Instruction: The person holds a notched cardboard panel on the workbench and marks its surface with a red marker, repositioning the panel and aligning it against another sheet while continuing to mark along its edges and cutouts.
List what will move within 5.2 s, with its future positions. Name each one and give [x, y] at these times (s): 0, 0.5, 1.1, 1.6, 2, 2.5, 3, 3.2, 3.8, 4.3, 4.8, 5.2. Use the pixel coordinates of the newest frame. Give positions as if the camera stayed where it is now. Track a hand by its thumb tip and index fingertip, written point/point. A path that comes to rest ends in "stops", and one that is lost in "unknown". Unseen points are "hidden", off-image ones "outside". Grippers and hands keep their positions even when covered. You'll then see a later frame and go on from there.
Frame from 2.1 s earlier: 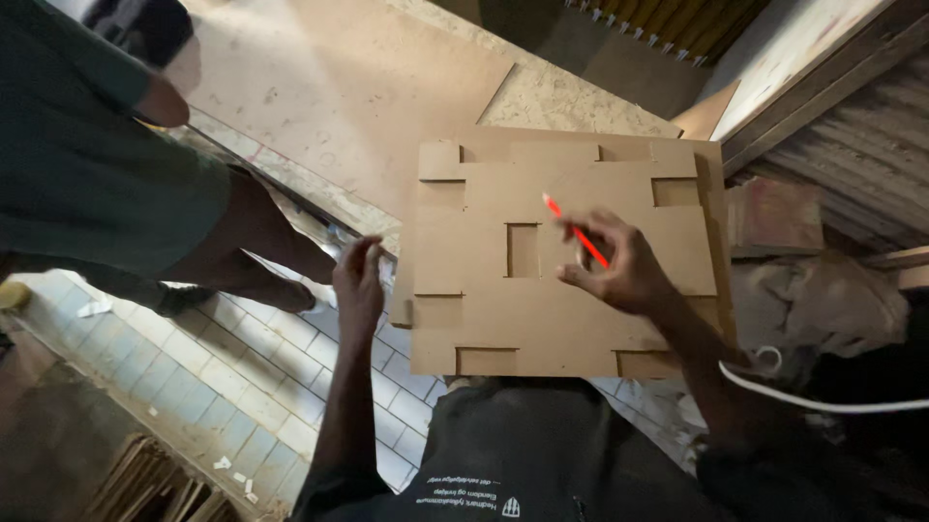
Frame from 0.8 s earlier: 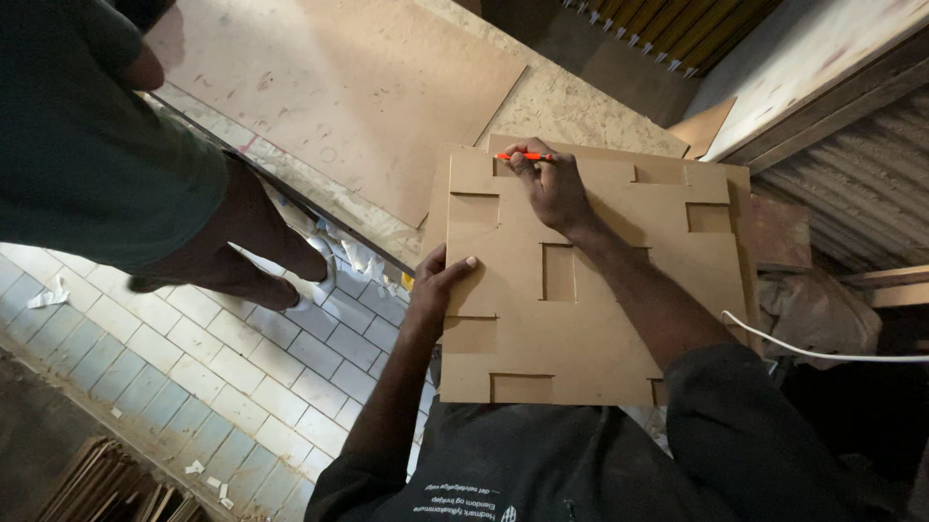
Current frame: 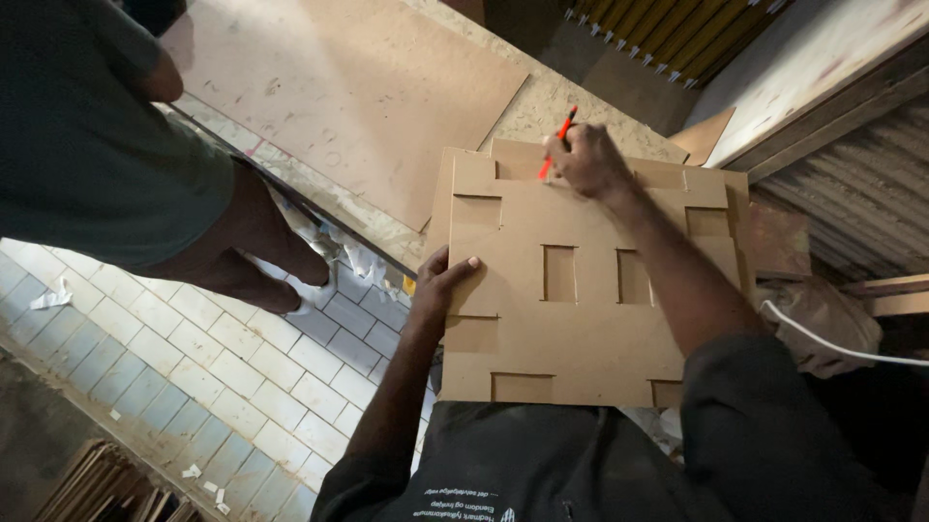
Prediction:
red pencil: [557, 144] [528, 153] [503, 199] [495, 191] [498, 280] [513, 355] [498, 360] [492, 334] [526, 460] [576, 435] [616, 353] [584, 298]
notched cardboard panel: [595, 276] [592, 280] [587, 285] [587, 289] [587, 292] [586, 304] [588, 316] [591, 319] [593, 317] [602, 319] stops
left hand: [473, 261]/[477, 251] [471, 267]/[475, 257] [467, 270]/[471, 260] [467, 273]/[473, 264] [465, 278]/[472, 258] [466, 286]/[472, 266] [467, 295]/[473, 277] [468, 295]/[474, 279] [472, 295]/[475, 275] stops
right hand: [543, 137]/[546, 155] [515, 155]/[518, 163] [491, 208]/[491, 208] [487, 198]/[499, 204] [486, 287]/[490, 289] [495, 363]/[490, 354] [491, 368]/[502, 361] [483, 352]/[495, 345] [512, 460]/[511, 456] [557, 436]/[556, 427] [608, 355]/[598, 348] [580, 297]/[569, 287]

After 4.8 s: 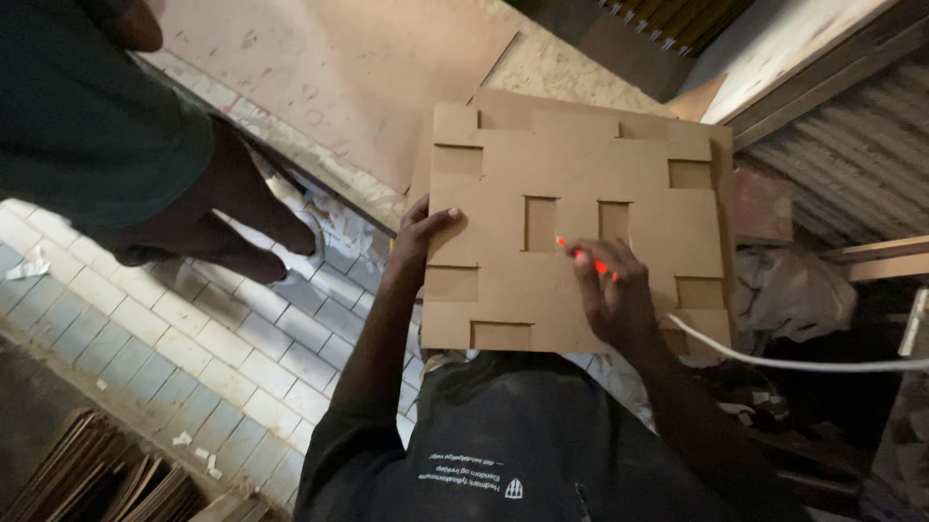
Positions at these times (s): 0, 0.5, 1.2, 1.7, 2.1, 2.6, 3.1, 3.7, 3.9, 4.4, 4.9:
red pencil: [588, 260] [558, 208] [549, 209] [581, 234] [658, 391] [731, 225] [683, 203] [651, 206] [665, 223] [663, 243] [709, 154]
notched cardboard panel: [576, 229] [575, 224] [570, 222] [573, 219] [588, 215] [608, 218] [601, 222] [595, 226] stops
left hand: [452, 213]/[458, 196] [450, 209]/[456, 195] [448, 206]/[453, 189] [457, 200]/[447, 184] [469, 206]/[454, 150] [608, 222]/[611, 180] [603, 231]/[606, 193] [597, 237]/[600, 197] [597, 238]/[602, 199] [597, 239]/[600, 201] [602, 239]/[602, 189]
right hand: [579, 260]/[570, 257] [553, 205]/[543, 198] [540, 201]/[533, 202] [566, 235]/[566, 238] [666, 406]/[631, 396] [726, 220]/[713, 228] [675, 197]/[668, 204] [651, 207]/[640, 199] [661, 216]/[644, 216] [660, 238]/[646, 248] [710, 149]/[693, 159]

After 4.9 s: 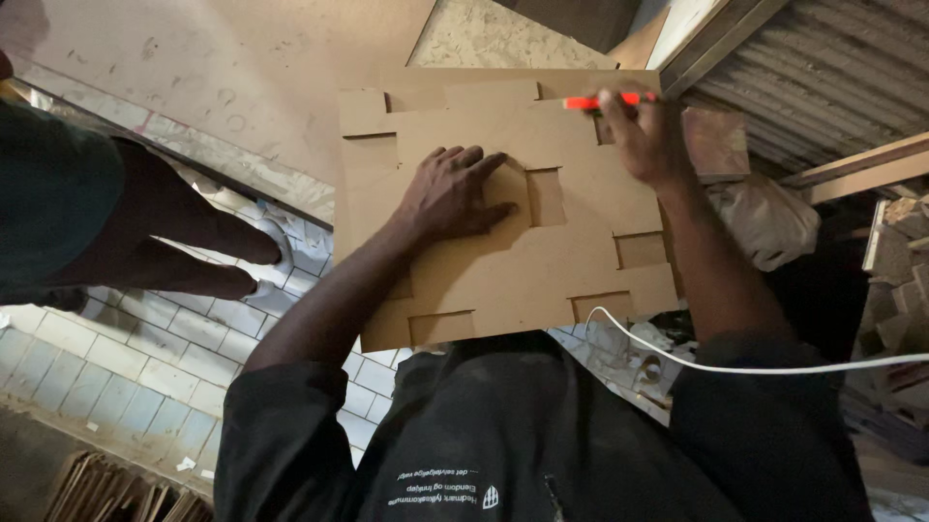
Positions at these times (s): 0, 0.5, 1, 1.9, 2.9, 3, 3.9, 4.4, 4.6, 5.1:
red pencil: [607, 100] [568, 83] [619, 50] [661, 95] [673, 204] [658, 216] [708, 230] [631, 300] [652, 318] [617, 321]
notched cardboard panel: [505, 203] [503, 203] [503, 203] [499, 198] [495, 189] [497, 185] [498, 194] stops
left hand: [509, 211]/[501, 157] [509, 212]/[500, 161] [506, 210]/[499, 159] [502, 208]/[494, 152] [498, 197]/[494, 143] [499, 194]/[496, 141] [498, 204]/[497, 151] stops
right hand: [605, 95]/[594, 108] [557, 81]/[552, 79] [609, 29]/[619, 58] [656, 84]/[644, 94] [666, 198]/[664, 200] [650, 215]/[641, 220] [683, 230]/[690, 251] [616, 298]/[617, 296] [624, 314]/[632, 312] [597, 325]/[597, 332]

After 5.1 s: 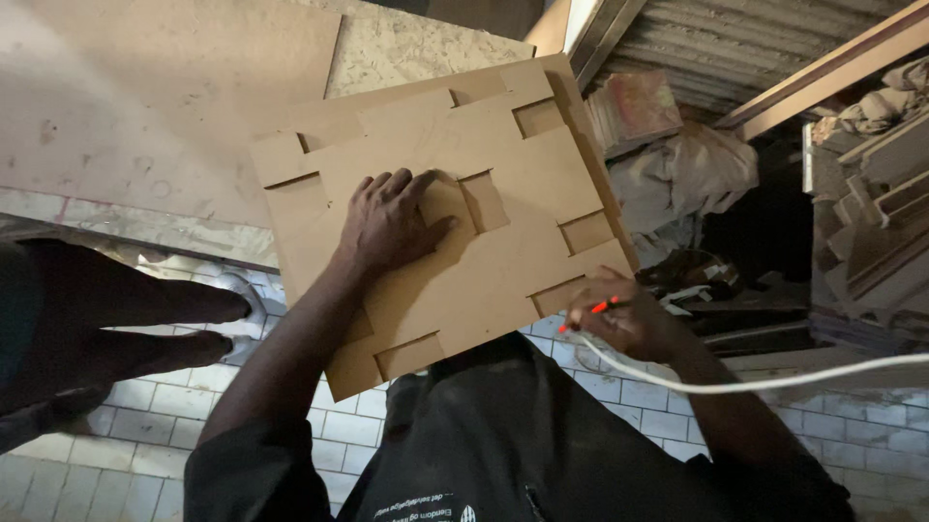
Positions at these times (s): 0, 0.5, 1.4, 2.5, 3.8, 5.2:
red pencil: [591, 312] [534, 269] [558, 247] [565, 238] [581, 240] [633, 191]
notched cardboard panel: [446, 216] [448, 228] [499, 211] [513, 190] [530, 191] [476, 198]
plain cardboard sheet: [454, 212] [454, 212] [412, 244] [15, 449] [137, 163] [208, 200]
left hand: [450, 226]/[434, 175] [328, 185]/[325, 178] [277, 301]/[294, 294] outside [70, 181]/[104, 204] [334, 236]/[307, 226]
right hand: [572, 321]/[574, 327] [531, 324]/[510, 247] [570, 320]/[530, 236] [566, 309]/[541, 228] [576, 312]/[561, 225] [593, 216]/[618, 203]

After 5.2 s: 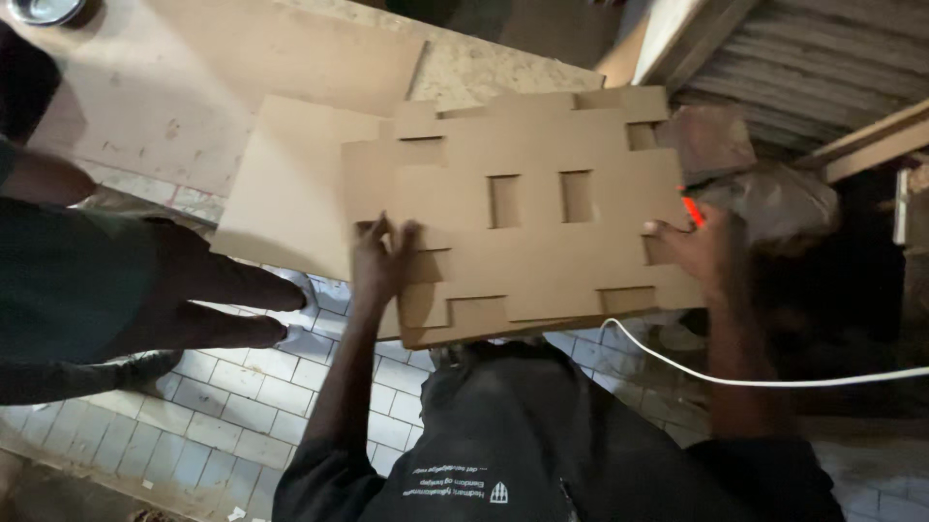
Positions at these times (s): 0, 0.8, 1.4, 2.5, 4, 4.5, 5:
red pencil: [692, 210] [647, 226] [660, 214] [717, 217] [705, 193] [699, 195] [693, 198]
notched cardboard panel: [540, 203] [500, 218] [507, 220] [524, 190] [556, 137] [550, 145] [544, 147]
plain cardboard sheet: [523, 220] [539, 217] [533, 219] [577, 185] [562, 134] [555, 141] [548, 145]
left hand: [410, 223]/[388, 213] [370, 246]/[358, 231] [399, 239]/[392, 246] [369, 223]/[344, 204] [409, 188]/[363, 160] [407, 194]/[361, 168] [404, 195]/[358, 179]
right hand: [650, 231]/[676, 221] [605, 246]/[642, 230] [624, 229]/[666, 233] [677, 208]/[678, 193] [666, 174]/[680, 169] [665, 183]/[686, 163] [665, 181]/[679, 179]

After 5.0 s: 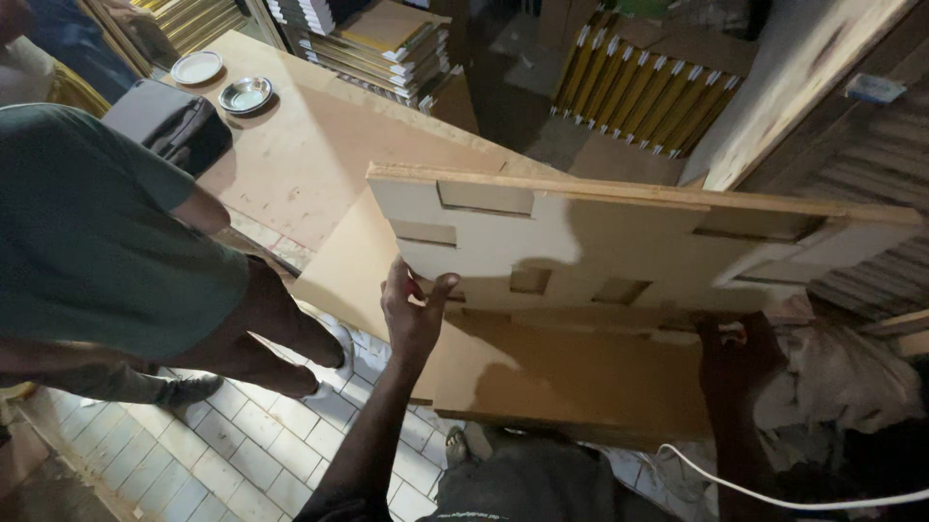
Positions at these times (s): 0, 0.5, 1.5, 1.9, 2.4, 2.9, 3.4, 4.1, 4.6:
red pencil: [733, 338] [725, 326] [705, 338] [721, 321] [542, 260] [471, 241] [461, 236] [492, 218] [470, 219]
notched cardboard panel: [588, 261] [577, 257] [545, 334] [545, 339] [523, 335] stops
plain cardboard sheet: [588, 257] [577, 255] [542, 337] [541, 340] [510, 331] stops
left hand: [457, 277]/[423, 256] [448, 269]/[413, 241] [449, 345]/[406, 352] [446, 348]/[406, 328] [442, 358]/[446, 335] [463, 348]/[458, 334] [460, 339]/[455, 322] stops
right hand: [705, 315]/[719, 317] [697, 309]/[712, 306] [670, 359]/[704, 365] [691, 332]/[712, 331] [533, 255]/[533, 266] [458, 238]/[461, 243] [448, 237]/[452, 237] [482, 215]/[490, 232] [457, 220]/[466, 221]

